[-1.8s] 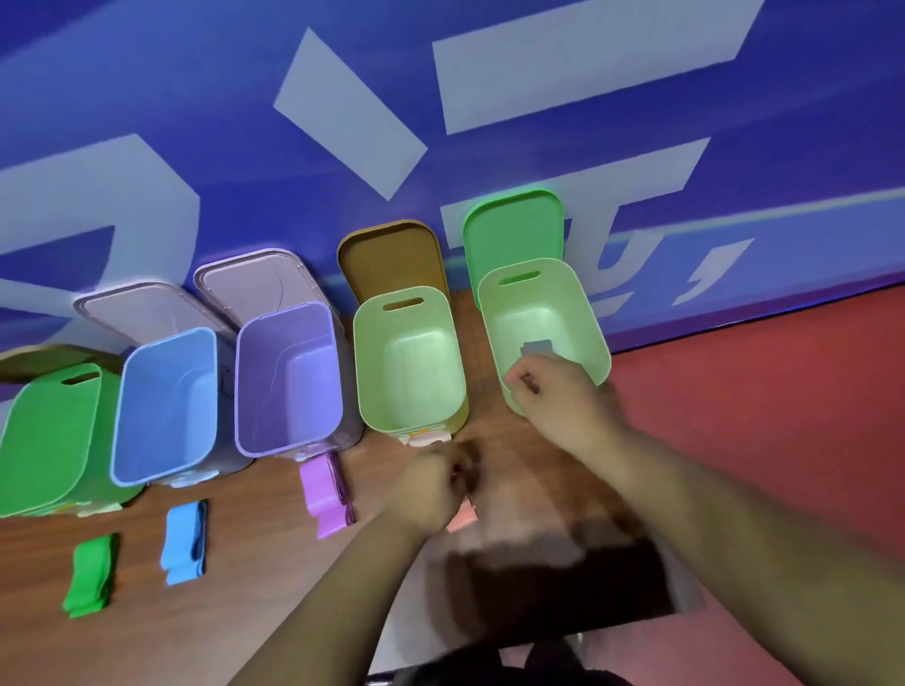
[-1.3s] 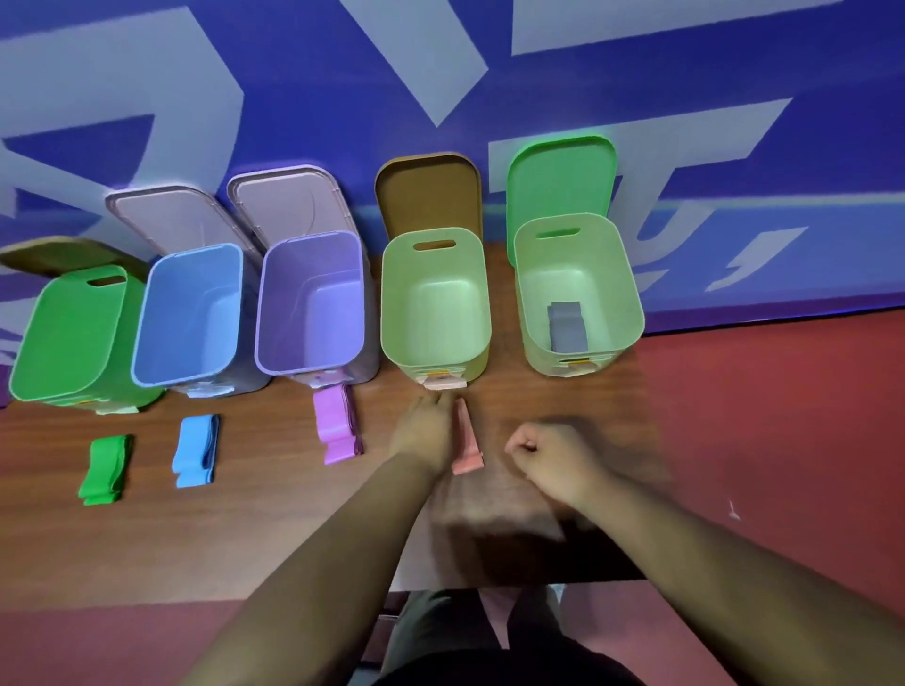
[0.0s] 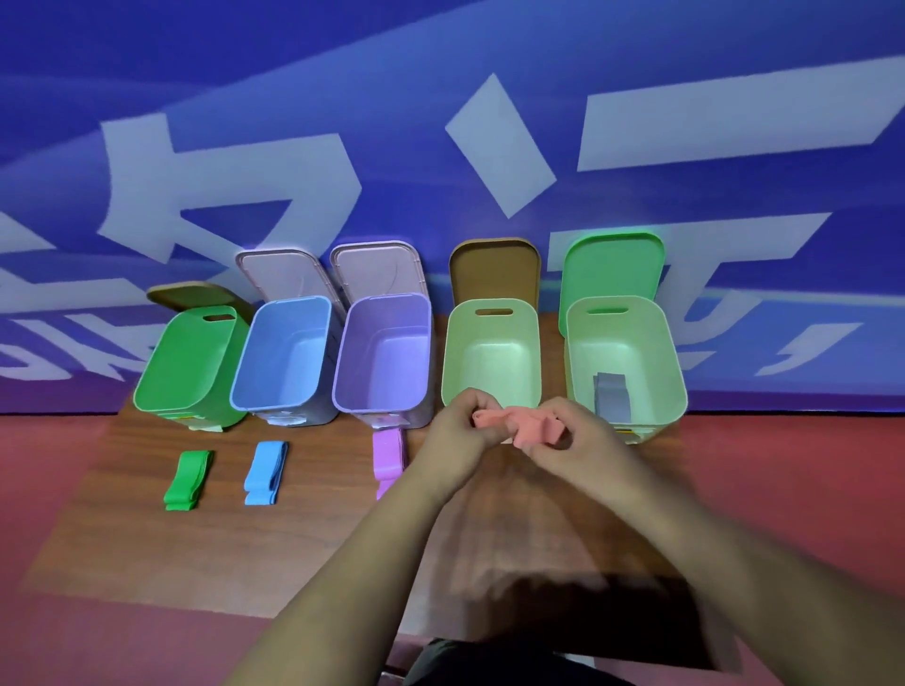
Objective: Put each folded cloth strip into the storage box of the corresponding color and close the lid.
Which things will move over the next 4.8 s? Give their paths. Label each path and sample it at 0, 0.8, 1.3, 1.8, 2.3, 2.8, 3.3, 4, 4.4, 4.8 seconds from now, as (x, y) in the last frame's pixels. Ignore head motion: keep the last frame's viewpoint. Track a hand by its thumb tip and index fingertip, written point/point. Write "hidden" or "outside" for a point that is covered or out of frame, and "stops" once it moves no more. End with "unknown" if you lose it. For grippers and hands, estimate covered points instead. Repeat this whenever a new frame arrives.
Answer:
salmon pink folded cloth strip: (519, 424) (494, 371) (492, 406) (486, 403) (490, 388) stops
purple folded cloth strip: (387, 460) (387, 460) (387, 460) (400, 464) (403, 472) (402, 472) (416, 452) (374, 394) (382, 377) (387, 397)
left hand: (514, 425)/(497, 421) (454, 417)/(462, 402) (444, 414)/(459, 405) (380, 448)/(381, 451) (379, 459)/(378, 450) (384, 468)/(391, 458) (400, 474)/(400, 453) (359, 420)/(364, 404) (333, 410)/(346, 402) (329, 416)/(342, 405)
right hand: (524, 448)/(535, 432) (483, 366)/(499, 370) (497, 391)/(487, 388) (478, 382)/(477, 374) (461, 385)/(457, 394) (439, 424)/(433, 424) (409, 483)/(422, 448) (366, 405)/(370, 383) (390, 374)/(384, 363) (392, 388)/(389, 384)

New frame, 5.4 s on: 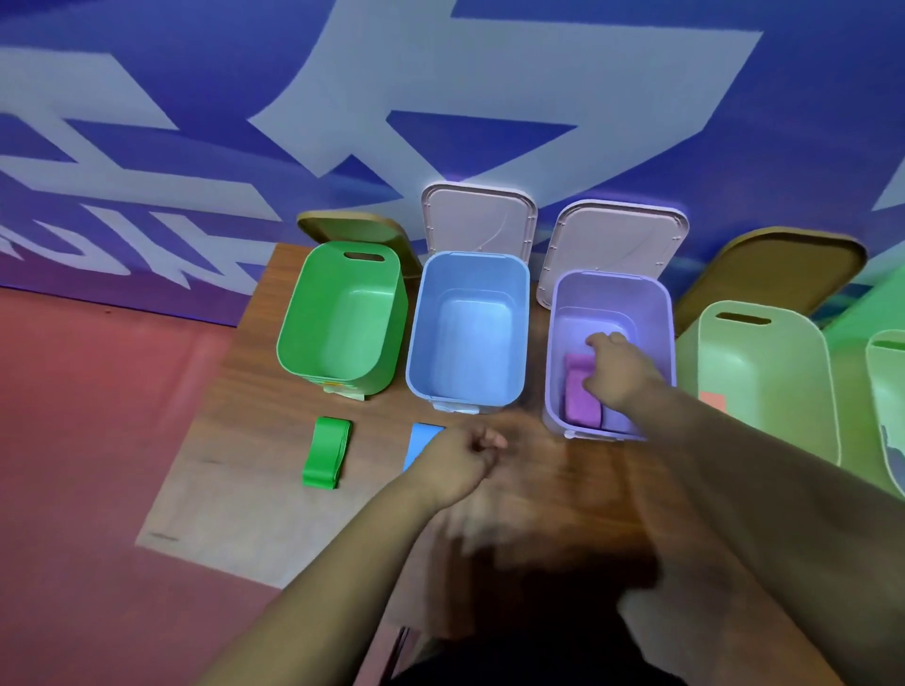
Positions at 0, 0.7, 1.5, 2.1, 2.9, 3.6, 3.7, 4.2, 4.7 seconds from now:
purple folded cloth strip: (581, 392) (580, 372) stops
blue folded cloth strip: (420, 444) (428, 466) (466, 466) (493, 404) (466, 354) (459, 373) (460, 374) (452, 354) (452, 354)
green folded cloth strip: (327, 451) (327, 451) (327, 451) (327, 451) (327, 451) (327, 451) (327, 451) (342, 463) (343, 433)
left hand: (490, 453)/(501, 450) (416, 443)/(429, 424) (456, 461)/(456, 451) (475, 418)/(474, 401) (439, 396)/(436, 386) (372, 428)/(385, 429) (355, 429)/(367, 429) (333, 439)/(344, 421) (310, 438)/(328, 426)
right hand: (591, 379)/(590, 341) (579, 376)/(570, 368) (538, 418)/(521, 414) (507, 413)/(515, 397) (476, 350)/(474, 346) (458, 362)/(456, 345) (465, 361)/(461, 344) (454, 363)/(451, 346) (363, 397)/(367, 383)

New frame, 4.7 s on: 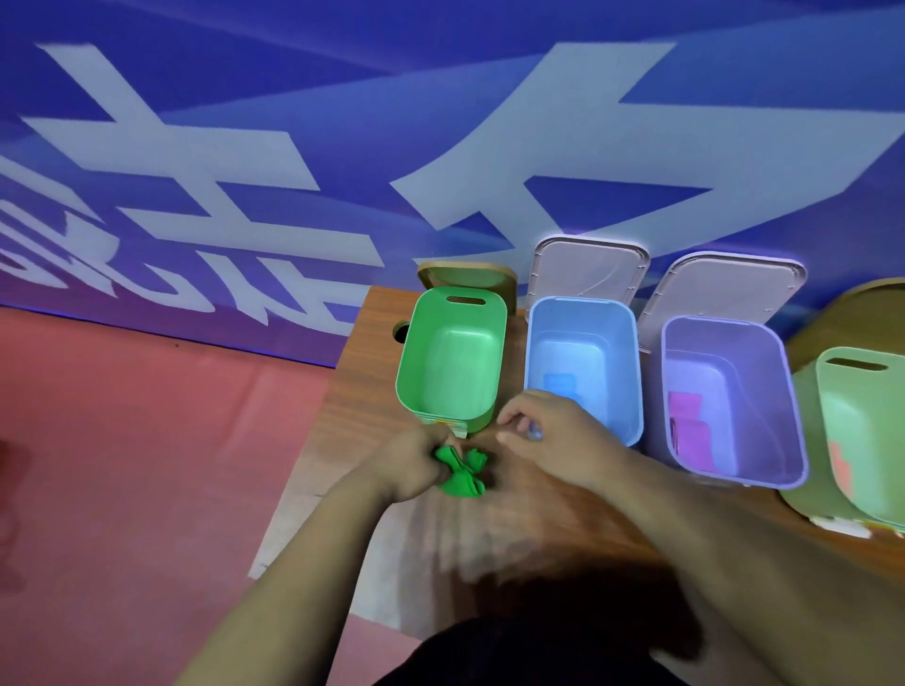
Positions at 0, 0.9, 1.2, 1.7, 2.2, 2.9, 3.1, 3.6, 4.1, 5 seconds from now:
green folded cloth strip: (461, 471) (458, 369) (444, 388) (452, 395) (452, 398) (452, 398) (452, 398) hidden hidden hidden
brown box lid: (468, 277) (468, 277) (468, 277) (468, 277) (469, 274) (456, 321) (457, 346) (455, 354) (455, 354) (443, 347)
left hand: (437, 475)/(454, 464) (431, 390)/(430, 369) (395, 385)/(403, 368) (394, 362)/(401, 353) (420, 271)/(434, 245) (407, 369)/(420, 343) (399, 412)/(413, 381) (398, 423)/(413, 394) (415, 422)/(410, 391) (523, 281)/(524, 264)
right hand: (501, 437)/(501, 423) (469, 369)/(461, 354) (451, 382)/(445, 369) (460, 374)/(457, 366) (484, 277)/(484, 259) (478, 374)/(469, 351) (481, 414)/(473, 394) (482, 436)/(476, 409) (449, 423)/(475, 398) (582, 289)/(598, 263)

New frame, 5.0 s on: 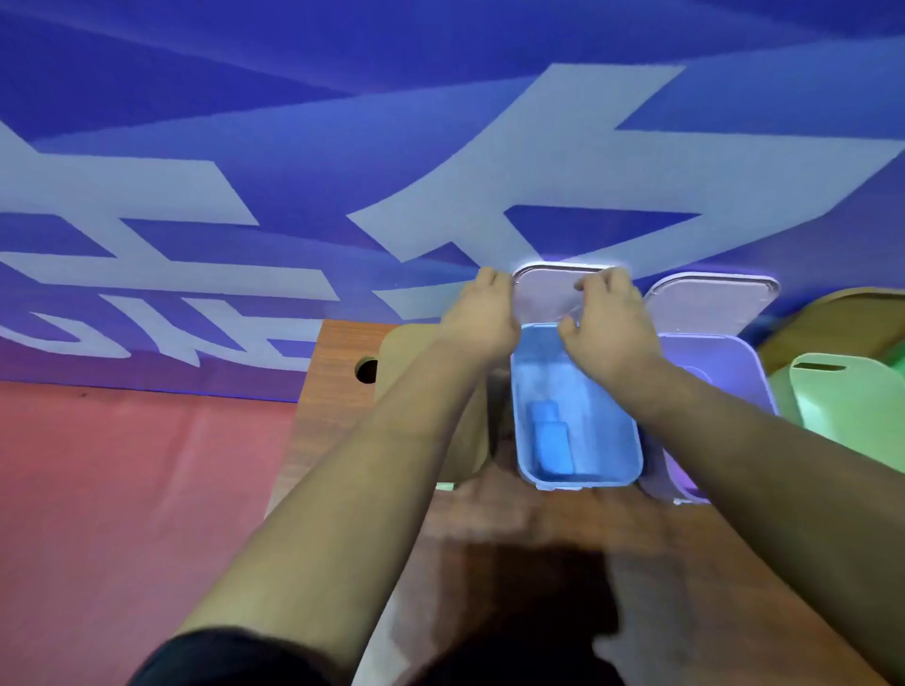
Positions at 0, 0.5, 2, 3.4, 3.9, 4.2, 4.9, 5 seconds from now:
pale lilac box lid: (553, 294) (575, 301) (572, 402) stops
pale lilac box lid: (708, 306) (708, 306) (708, 306) (762, 369) (732, 418) (734, 425) (728, 413) (730, 410)
left hand: (508, 316)/(505, 296) (541, 288)/(546, 288) (539, 480)/(543, 461) (769, 395)/(774, 383) (716, 511)/(720, 501) (705, 513)/(709, 505) (710, 485)/(697, 463) (718, 483)/(699, 456)
right hand: (572, 322)/(584, 292) (624, 304)/(612, 300) (634, 497)/(632, 493) (844, 404)/(855, 394) (789, 505)/(789, 487) (790, 520)/(790, 498) (790, 501)/(782, 487) (804, 506)/(784, 491)

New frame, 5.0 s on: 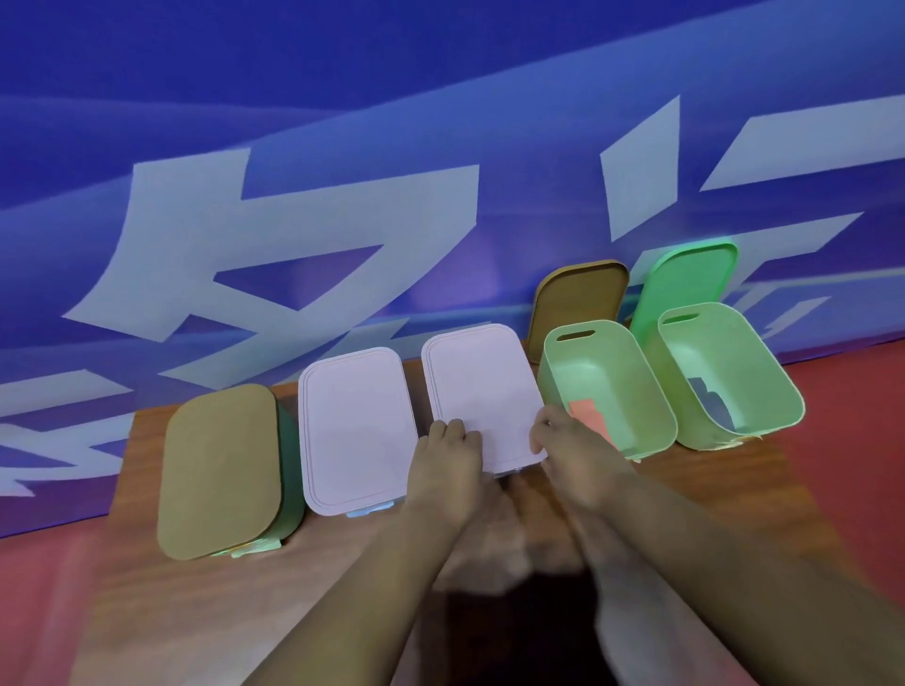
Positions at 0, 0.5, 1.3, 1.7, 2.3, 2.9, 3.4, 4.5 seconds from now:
brown box lid: (580, 294) (580, 294) (606, 295) (639, 350) (647, 389) (665, 388) (740, 381) (740, 381)
green box lid: (687, 279) (687, 279) (687, 279) (687, 279) (687, 279) (687, 279) (687, 279) (724, 310)
left hand: (483, 463)/(470, 444) (546, 335)/(541, 334) (582, 292)/(586, 293) (623, 413)/(631, 385) (606, 473)/(619, 447) (601, 462)/(609, 451) (698, 312)/(684, 304) (746, 307)/(738, 296)
right hand: (556, 460)/(541, 452) (604, 333)/(595, 317) (638, 281)/(626, 291) (681, 397)/(667, 372) (670, 460)/(664, 435) (679, 453)/(660, 437) (743, 299)/(733, 279) (797, 300)/(789, 290)

